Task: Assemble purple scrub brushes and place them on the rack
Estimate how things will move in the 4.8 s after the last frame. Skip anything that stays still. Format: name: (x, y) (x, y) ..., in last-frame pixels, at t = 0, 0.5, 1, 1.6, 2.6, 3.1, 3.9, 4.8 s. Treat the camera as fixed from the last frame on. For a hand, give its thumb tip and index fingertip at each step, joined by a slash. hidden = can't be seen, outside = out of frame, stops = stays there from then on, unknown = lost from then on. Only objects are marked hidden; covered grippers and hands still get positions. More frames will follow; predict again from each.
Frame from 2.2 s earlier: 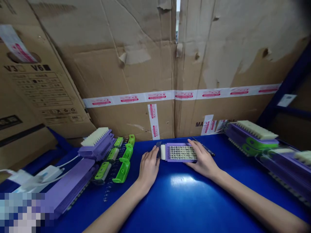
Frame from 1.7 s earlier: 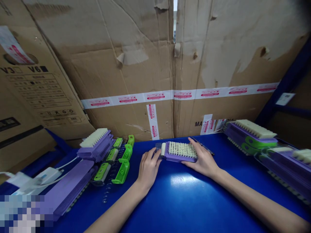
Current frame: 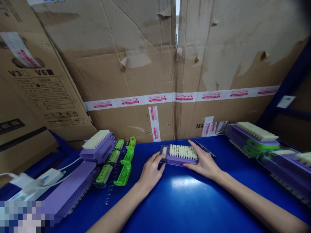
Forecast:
purple scrub brush with green end: (182, 155) (182, 156) (183, 153) (179, 154) (178, 155) (177, 157) (178, 156) (176, 159)
clear plastic end cap: (164, 152) (163, 155) (163, 151) (160, 152) (159, 153) (159, 157) (159, 156) (158, 158)
left hand: (162, 162)/(164, 155) (164, 164)/(163, 148) (164, 161)/(163, 148) (162, 160)/(158, 146) (164, 159)/(157, 146) (163, 161)/(160, 150) (167, 160)/(162, 147) (171, 172)/(161, 151)
right hand: (186, 163)/(188, 140) (186, 164)/(188, 143) (187, 161)/(191, 140) (183, 161)/(186, 142) (182, 159)/(185, 144) (182, 159)/(184, 144) (183, 161)/(186, 143) (184, 167)/(180, 150)

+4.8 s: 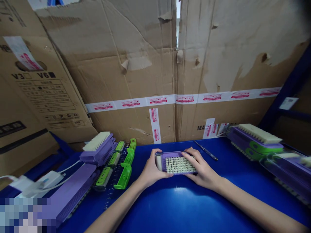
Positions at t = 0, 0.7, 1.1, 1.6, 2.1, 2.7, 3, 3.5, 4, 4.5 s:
left hand: (172, 175)/(162, 153) (169, 171)/(161, 151) (165, 167)/(159, 150) (172, 171)/(160, 150) (162, 160)/(159, 152) (163, 161)/(159, 149) (162, 157)/(159, 149) (159, 154)/(158, 150) (162, 158)/(158, 151) (164, 161)/(158, 150)
right hand: (185, 170)/(181, 153) (188, 168)/(181, 152) (184, 170)/(182, 151) (184, 167)/(185, 146) (183, 171)/(182, 151) (183, 167)/(184, 147) stops

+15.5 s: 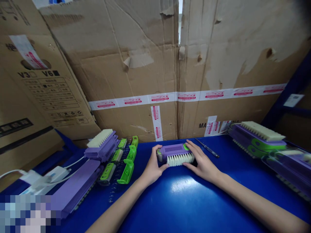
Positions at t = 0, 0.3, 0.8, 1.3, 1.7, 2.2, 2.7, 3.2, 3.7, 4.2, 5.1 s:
purple scrub brush with green end: (176, 154) (176, 154) (177, 154) (176, 153) (173, 153) (169, 160) (172, 160) (171, 154) (170, 153) (178, 160) (172, 160)
clear plastic end cap: (159, 155) (160, 155) (160, 155) (160, 154) (157, 148) (163, 141) (170, 141) (169, 136) (174, 137) (181, 145) (186, 153)
left hand: (167, 165)/(162, 147) (167, 166)/(162, 147) (164, 165)/(162, 147) (166, 161)/(160, 146) (157, 153)/(153, 146) (160, 154)/(157, 147) (178, 183)/(167, 148) (174, 173)/(169, 149) (173, 167)/(169, 151) (169, 178)/(182, 163) (160, 152)/(163, 157)

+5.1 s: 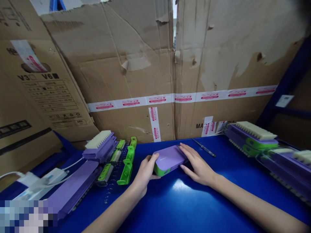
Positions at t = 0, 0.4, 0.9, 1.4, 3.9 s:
purple open-ended brush body: (71, 190) (71, 190) (85, 172) (98, 155) (149, 147)
left hand: (157, 152)/(161, 157) (153, 167)/(151, 163) unknown
right hand: (182, 165)/(180, 147) (182, 168)/(176, 152) (182, 168)/(177, 153) (182, 166)/(178, 150) (184, 167)/(178, 154)

